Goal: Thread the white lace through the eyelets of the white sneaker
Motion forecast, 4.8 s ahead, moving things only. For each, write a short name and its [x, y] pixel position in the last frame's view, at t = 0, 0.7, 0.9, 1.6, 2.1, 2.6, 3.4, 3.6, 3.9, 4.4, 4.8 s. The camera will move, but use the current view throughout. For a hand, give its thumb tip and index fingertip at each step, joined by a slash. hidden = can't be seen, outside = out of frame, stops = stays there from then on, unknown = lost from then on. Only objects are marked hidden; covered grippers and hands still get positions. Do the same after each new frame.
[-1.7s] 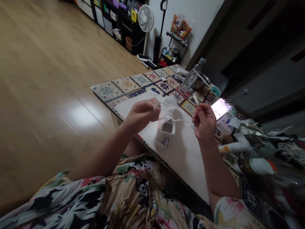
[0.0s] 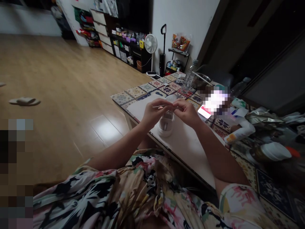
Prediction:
white sneaker: [166, 120] [166, 114] [166, 113] [166, 114] [165, 113] [164, 111] [165, 113] stops
white shoelace: [172, 107] [170, 105] [168, 107] [168, 111] [166, 110] [168, 107] [169, 107] [167, 107] stops
left hand: [174, 106]/[172, 106] [156, 91]/[154, 90] [154, 92]/[150, 94] [162, 111]/[159, 113] [153, 111]/[158, 114] [160, 106]/[160, 108] [168, 108]/[172, 106] [169, 107]/[168, 108] stops
right hand: [172, 109]/[170, 110] [192, 92]/[191, 97] [186, 99]/[187, 103] [173, 115]/[175, 120] [174, 118]/[175, 121] [175, 103]/[174, 107] [168, 105]/[170, 108] [168, 104]/[170, 109] [172, 104]/[175, 108] [168, 109]/[169, 110] [166, 111]/[168, 111]

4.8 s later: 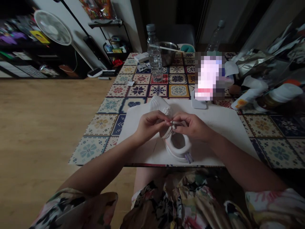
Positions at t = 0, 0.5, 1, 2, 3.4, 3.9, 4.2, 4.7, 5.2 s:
white sneaker: [175, 137] [172, 132] [172, 132] [176, 138] [170, 125] [172, 125] [175, 131] stops
white shoelace: [171, 125] [173, 128] [172, 127] [175, 132] [169, 122] [169, 115] [170, 122] stops
left hand: [172, 125]/[169, 124] [170, 122]/[166, 122] [166, 119]/[163, 116] [175, 133]/[171, 132] [164, 132]/[160, 133] [152, 115]/[150, 118] [173, 125]/[170, 124] [171, 123]/[167, 119] [172, 126]/[169, 124]
right hand: [171, 130]/[172, 127] [175, 134]/[179, 135] [175, 138]/[180, 134] [178, 133]/[181, 131] [174, 119]/[175, 122] [191, 103]/[189, 102] [174, 120]/[171, 121] [171, 124]/[168, 122] [172, 126]/[166, 124]

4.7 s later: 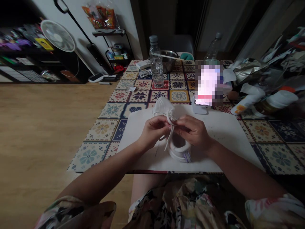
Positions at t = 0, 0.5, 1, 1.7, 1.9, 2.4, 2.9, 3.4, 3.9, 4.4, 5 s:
white sneaker: [175, 137] [176, 136] [178, 138] [178, 138] [178, 136] [178, 136] [176, 130] [176, 130] [176, 130] [178, 131] [177, 135]
white shoelace: [171, 128] [172, 128] [176, 124] [173, 122] [173, 124] [172, 127] [176, 125] [176, 124] [176, 127] [177, 127] [175, 123]
left hand: [174, 129]/[169, 125] [175, 131]/[171, 129] [178, 134]/[175, 131] [174, 127]/[169, 125] [174, 125]/[169, 125] [173, 122]/[166, 124] [161, 113]/[157, 116] [166, 121]/[163, 116] [165, 135]/[164, 134] [168, 129]/[167, 130] [177, 125]/[173, 121]
right hand: [174, 129]/[171, 127] [174, 131]/[169, 129] [175, 124]/[181, 117] [174, 128]/[173, 127] [176, 125]/[175, 123] [176, 126]/[177, 128] [200, 107]/[201, 112] [190, 115]/[192, 128] [190, 135]/[191, 135] [189, 120]/[185, 120] [173, 127]/[176, 123]

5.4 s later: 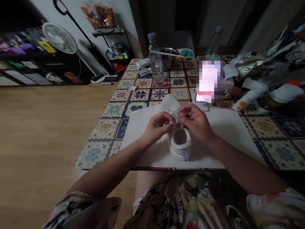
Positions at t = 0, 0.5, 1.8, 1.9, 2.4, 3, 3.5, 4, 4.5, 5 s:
white shoelace: [177, 121] [176, 123] [177, 125] [176, 126] [181, 118] [178, 128] [177, 124] [179, 124] [179, 122] [177, 121]
left hand: [178, 125]/[172, 123] [176, 123]/[174, 122] [170, 117]/[166, 118] [175, 126]/[172, 125] [176, 133]/[177, 128] [173, 132]/[169, 131] [141, 95]/[142, 105] [172, 140]/[174, 139] [126, 88]/[134, 99] [175, 124]/[173, 117]
right hand: [176, 118]/[178, 115] [176, 125]/[176, 127] [181, 119]/[177, 120] [178, 121]/[176, 123] [202, 99]/[193, 109] [179, 128]/[179, 129] [221, 91]/[212, 102] [215, 96]/[208, 100] [231, 81]/[214, 92] [177, 124]/[175, 126]

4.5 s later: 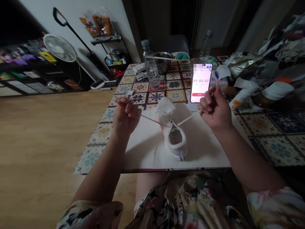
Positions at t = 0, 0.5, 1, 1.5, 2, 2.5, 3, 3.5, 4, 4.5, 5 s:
white sneaker: [173, 129] [174, 133] [174, 136] [174, 135] [174, 136] [172, 135] [173, 135] [172, 131] stops
left hand: [121, 94]/[128, 104] [169, 125]/[168, 119] [171, 127]/[169, 124] [170, 128]/[167, 116] [173, 132]/[168, 131] [171, 129]/[163, 128] [169, 124]/[167, 123] [166, 121]/[163, 121] [148, 109]/[144, 106] [162, 129]/[160, 131] [153, 135]/[151, 134]
right hand: [219, 82]/[204, 93] [171, 125]/[170, 128] [167, 129]/[168, 129] [170, 127]/[167, 129] [173, 127]/[170, 129] [170, 125]/[171, 121] [172, 126]/[170, 126] [174, 124]/[174, 126] [196, 102]/[197, 106] [179, 118]/[189, 128] [188, 132]/[189, 132]

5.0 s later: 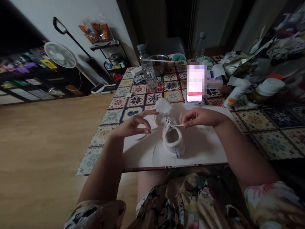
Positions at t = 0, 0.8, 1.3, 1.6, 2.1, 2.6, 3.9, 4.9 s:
left hand: [151, 134]/[149, 133] [168, 126]/[167, 117] [170, 127]/[165, 126] [167, 124]/[164, 121] [167, 123]/[166, 122] [165, 118]/[160, 120] [171, 133]/[168, 127] [160, 128]/[160, 132]
right hand: [183, 129]/[185, 130] [166, 123]/[167, 125] [168, 117]/[170, 117] [168, 123]/[166, 122] [166, 125]/[168, 124] [172, 140]/[177, 138] [196, 120]/[192, 124] [172, 120]/[173, 122]

